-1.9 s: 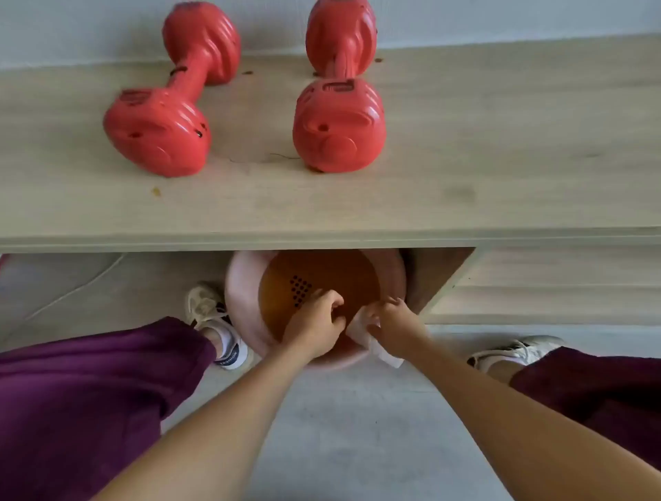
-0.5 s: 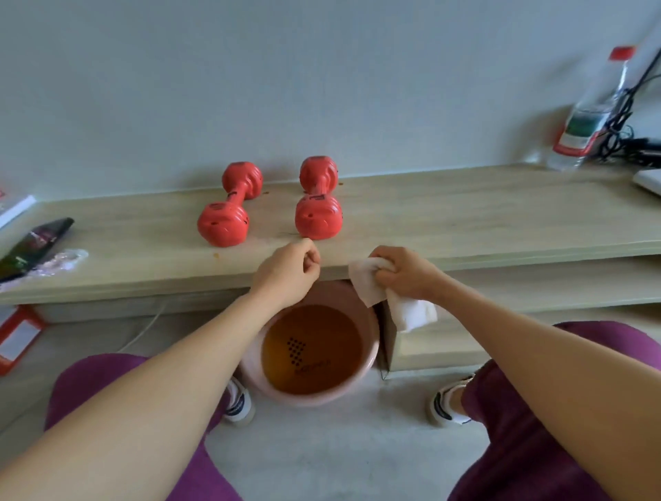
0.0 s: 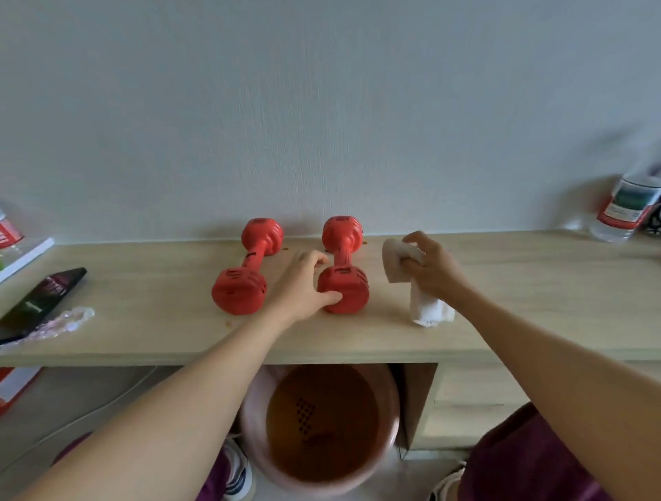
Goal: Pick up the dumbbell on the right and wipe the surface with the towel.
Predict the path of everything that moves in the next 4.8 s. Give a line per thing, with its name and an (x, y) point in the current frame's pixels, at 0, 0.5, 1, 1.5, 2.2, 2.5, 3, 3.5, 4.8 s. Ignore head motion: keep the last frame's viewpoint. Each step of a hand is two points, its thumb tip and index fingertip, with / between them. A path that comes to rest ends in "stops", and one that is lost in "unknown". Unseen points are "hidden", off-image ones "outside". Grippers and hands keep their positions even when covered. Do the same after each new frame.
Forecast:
white towel: (417, 287) (371, 270) (367, 266) (367, 265) (383, 285) (373, 269) stops
left hand: (341, 297)/(328, 263) (341, 304)/(338, 268) (342, 306)/(339, 270) (342, 306)/(338, 270) (343, 309)/(338, 272) (343, 308)/(338, 274) (344, 308)/(338, 272) (331, 314)/(321, 282) (344, 319)/(334, 282)
right hand: (409, 262)/(400, 244) (348, 247)/(327, 239) (334, 244)/(320, 245) (334, 248)/(321, 248) (355, 263)/(332, 266) (344, 246)/(331, 243) (345, 245)/(339, 250) (345, 249)/(327, 243) (336, 248)/(325, 247)

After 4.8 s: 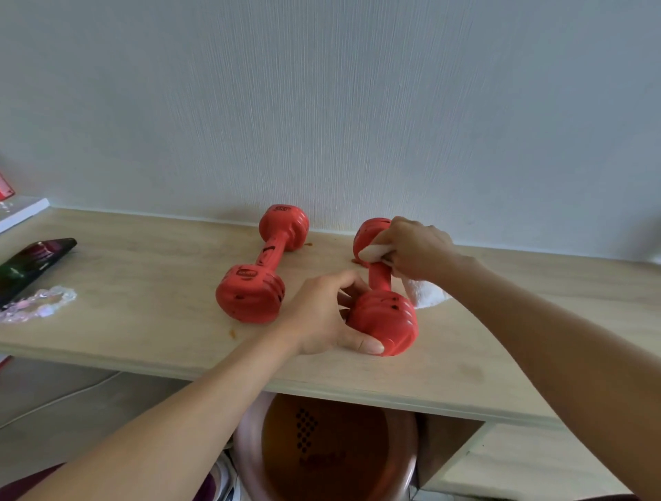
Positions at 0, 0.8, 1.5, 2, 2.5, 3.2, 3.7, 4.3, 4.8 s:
white towel: (417, 287) (419, 296) (414, 302) (412, 296) (419, 299) (420, 304) (420, 291) (419, 295) (415, 296)
left hand: (382, 352)/(372, 300) (387, 349)/(384, 276) (380, 349)/(372, 296) (383, 345)/(371, 296) (381, 339)/(370, 292) (374, 346)/(379, 293) stops
right hand: (375, 254)/(361, 251) (389, 263)/(362, 253) (380, 258)/(372, 259) (375, 252)/(367, 256) (385, 256)/(382, 265) (385, 263)/(383, 256) (379, 254)/(359, 247) (384, 260)/(363, 252) (381, 260)/(359, 251)

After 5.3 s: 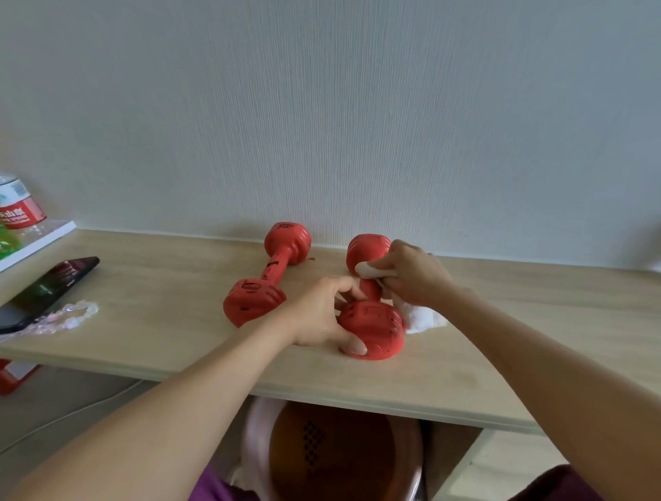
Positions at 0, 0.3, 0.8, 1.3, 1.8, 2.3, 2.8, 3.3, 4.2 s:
red dumbbell: (371, 292) (371, 292) (368, 291) (371, 290) (383, 268) (392, 267) (389, 267) (385, 265) (381, 264)
white towel: (415, 312) (414, 306) (445, 299) (472, 301) (472, 250) (439, 248) (431, 250) (427, 255) (443, 251)
left hand: (365, 354)/(369, 307) (367, 354)/(368, 306) (371, 267)/(360, 285) (397, 268)/(394, 278) (413, 231)/(408, 239) (413, 233)/(405, 225) (406, 242)/(402, 237) (404, 239)/(406, 235) (402, 239)/(402, 242)
right hand: (377, 276)/(357, 266) (368, 265)/(368, 274) (426, 264)/(415, 254) (452, 262)/(439, 253) (468, 223)/(460, 206) (450, 185)/(432, 188) (447, 190)/(438, 179) (443, 205)/(430, 197) (458, 223)/(437, 209)

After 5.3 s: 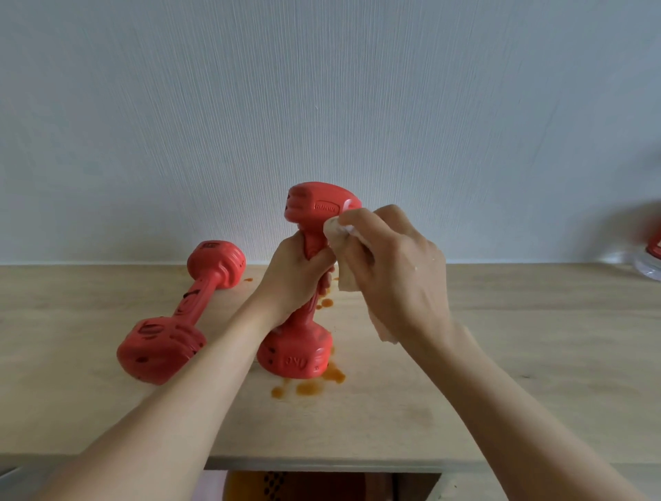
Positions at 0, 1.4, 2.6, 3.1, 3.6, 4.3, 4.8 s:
white towel: (351, 271) (373, 260) (369, 275) (368, 279) (366, 276) (354, 268) (356, 268)
left hand: (337, 244)/(332, 263) (338, 259)/(336, 268) (336, 247)/(333, 262) (333, 253)/(328, 273) (331, 249)/(325, 271) (328, 247)/(323, 272) (323, 250)/(321, 273)
right hand: (339, 221)/(340, 224) (372, 213)/(373, 215) (380, 218)/(382, 222) (381, 227)/(379, 230) (381, 229)/(370, 232) (364, 211)/(346, 212) (363, 213)/(345, 213)

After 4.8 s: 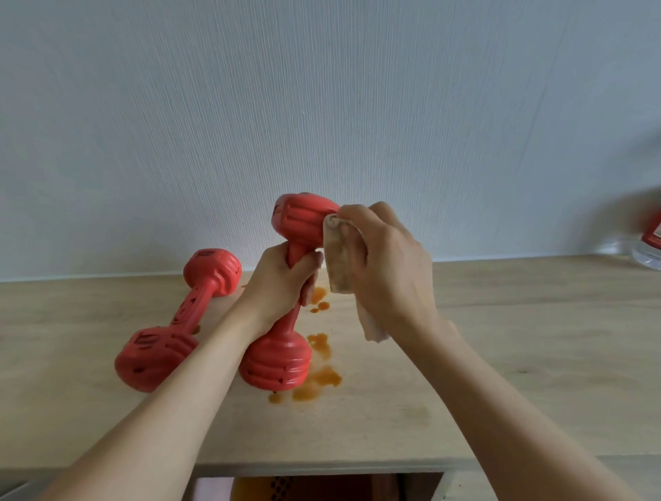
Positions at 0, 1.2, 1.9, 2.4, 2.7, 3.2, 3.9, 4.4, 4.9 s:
red dumbbell: (292, 292) (295, 293) (308, 296) (303, 294) (297, 297) (294, 295) (292, 297) (295, 296) (299, 299)
white towel: (345, 271) (359, 289) (375, 291) (363, 276) (351, 277) (341, 276) (333, 258) (359, 267) (365, 255)
left hand: (315, 253)/(313, 277) (318, 256)/(314, 274) (350, 261)/(337, 262) (331, 253)/(330, 263) (326, 255)/(321, 273) (320, 251)/(316, 268) (315, 250)/(315, 272) (319, 254)/(319, 268) (327, 259)/(326, 273)
right hand: (346, 216)/(333, 216) (359, 239)/(346, 247) (377, 226)/(366, 230) (372, 213)/(355, 220) (366, 228)/(347, 217) (356, 232)/(336, 236) (334, 247)/(327, 223) (373, 227)/(363, 209) (387, 216)/(378, 201)

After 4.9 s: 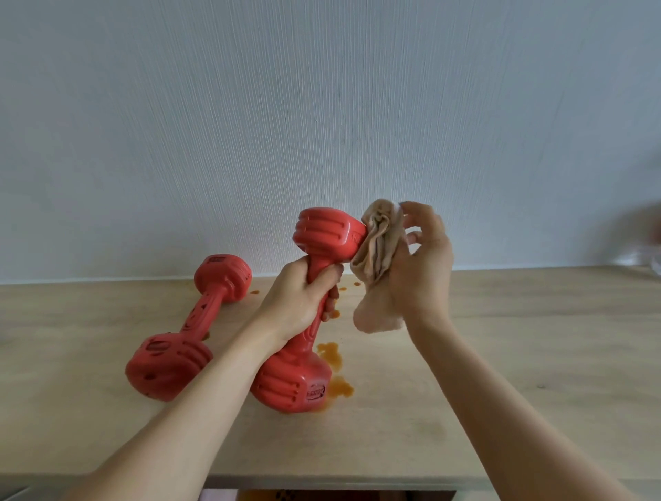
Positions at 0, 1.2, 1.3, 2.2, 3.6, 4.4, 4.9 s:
white towel: (378, 264) (365, 275) (348, 234) (370, 285) (362, 286) (362, 273) (364, 273)
left hand: (339, 267)/(338, 281) (339, 265)/(339, 280) (333, 261)/(336, 278) (343, 267)/(343, 284) (331, 251)/(334, 263) (337, 254)/(340, 270) (337, 254)/(341, 269)
right hand: (401, 225)/(392, 210) (378, 237)/(354, 209) (359, 256)/(326, 226) (378, 244)/(355, 211) (361, 249)/(341, 226) (372, 237)/(345, 217) (375, 246)/(351, 227)

